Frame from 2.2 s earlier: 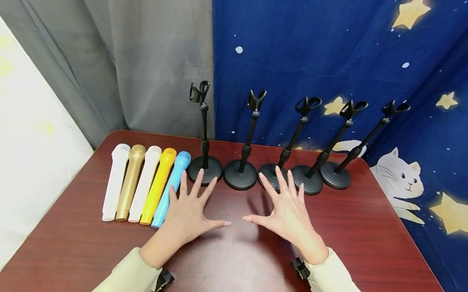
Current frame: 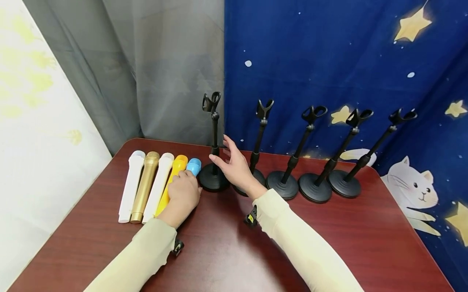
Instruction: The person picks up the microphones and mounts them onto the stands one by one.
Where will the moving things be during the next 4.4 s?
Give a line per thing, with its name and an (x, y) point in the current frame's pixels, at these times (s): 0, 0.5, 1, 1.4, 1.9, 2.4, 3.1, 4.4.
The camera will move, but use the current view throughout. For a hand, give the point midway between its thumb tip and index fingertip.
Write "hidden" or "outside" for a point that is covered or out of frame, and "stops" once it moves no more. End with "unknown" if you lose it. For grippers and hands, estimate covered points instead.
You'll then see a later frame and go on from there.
blue microphone: (185, 192) (184, 194) (186, 192) (186, 180) (190, 165) (194, 143) (198, 118) (236, 114)
black microphone stand: (215, 148) (215, 149) (215, 149) (215, 151) (216, 159) (219, 167) (226, 176) (230, 181)
left hand: (188, 184) (186, 185) (186, 184) (186, 171) (188, 153) (190, 135) (197, 108) (246, 122)
right hand: (213, 144) (208, 145) (206, 148) (207, 150) (205, 160) (208, 169) (216, 178) (219, 183)

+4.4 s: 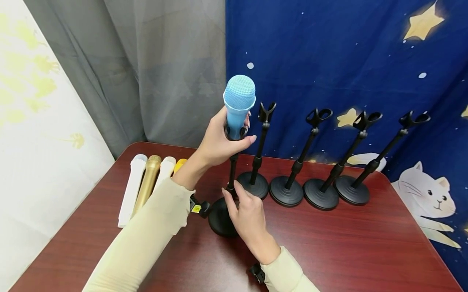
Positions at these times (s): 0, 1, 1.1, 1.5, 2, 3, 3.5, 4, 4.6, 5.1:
left hand: (246, 125) (244, 135) (244, 136) (242, 126) (197, 152) (234, 190) stops
right hand: (220, 188) (220, 189) (220, 188) (219, 189) (217, 209) (220, 219) stops

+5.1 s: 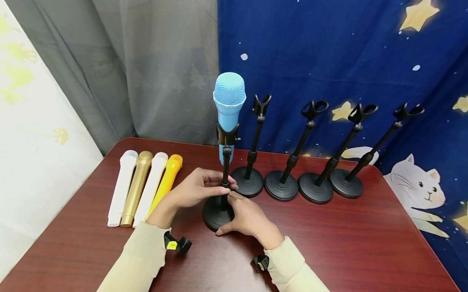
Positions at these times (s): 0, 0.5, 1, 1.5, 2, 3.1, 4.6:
blue microphone: (228, 118) (228, 118) (228, 118) (228, 118) (228, 118) (228, 140) (227, 148)

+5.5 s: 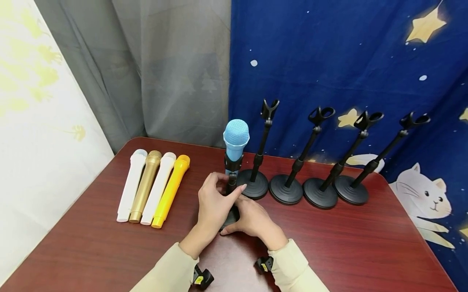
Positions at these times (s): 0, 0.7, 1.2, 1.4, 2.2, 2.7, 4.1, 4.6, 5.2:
blue microphone: (235, 151) (235, 151) (235, 151) (235, 151) (235, 151) (235, 151) (235, 150) (233, 149) (224, 140)
black microphone stand: (231, 191) (231, 191) (231, 190) (231, 191) (231, 191) (231, 191) (231, 190) (230, 190) (222, 180)
left hand: (233, 183) (232, 185) (234, 187) (232, 183) (231, 185) (231, 186) (223, 217) (222, 220) (214, 211)

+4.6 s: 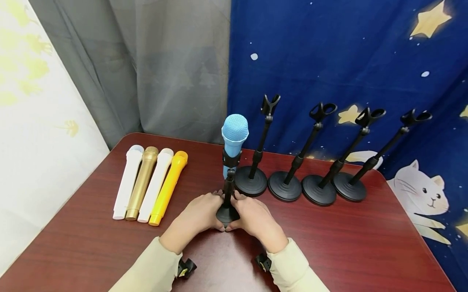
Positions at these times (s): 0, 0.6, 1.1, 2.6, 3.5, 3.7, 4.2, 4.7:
blue microphone: (233, 146) (223, 137) (220, 129) (219, 110) stops
yellow microphone: (168, 187) (168, 187) (168, 187) (168, 187) (168, 187) (168, 187) (168, 187) (168, 200)
black microphone stand: (229, 187) (221, 178) (217, 168) (218, 150) stops
left hand: (221, 218) (213, 209) (210, 199) (209, 179) (177, 171) (169, 172) (167, 179) (170, 185)
right hand: (221, 214) (214, 204) (211, 194) (213, 174) (241, 155) (255, 146) (264, 140) (259, 138)

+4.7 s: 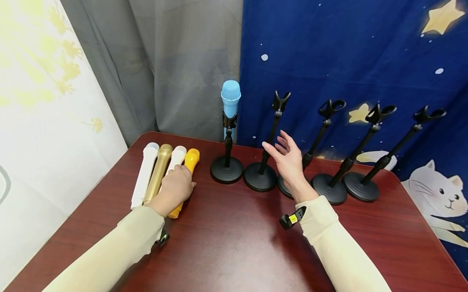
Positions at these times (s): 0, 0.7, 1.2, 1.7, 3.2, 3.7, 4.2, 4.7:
yellow microphone: (184, 183) (188, 179) (192, 166) (192, 160) (222, 167) (233, 171) (238, 161) (234, 133)
black microphone stand: (268, 147) (268, 147) (268, 146) (269, 147) (270, 158) (270, 166) (272, 171) (271, 178)
left hand: (183, 180) (187, 182) (191, 169) (205, 159) (233, 170) (239, 168) (242, 158) (239, 134)
right hand: (269, 136) (266, 136) (263, 135) (255, 138) (258, 156) (258, 165) (258, 171) (257, 177)

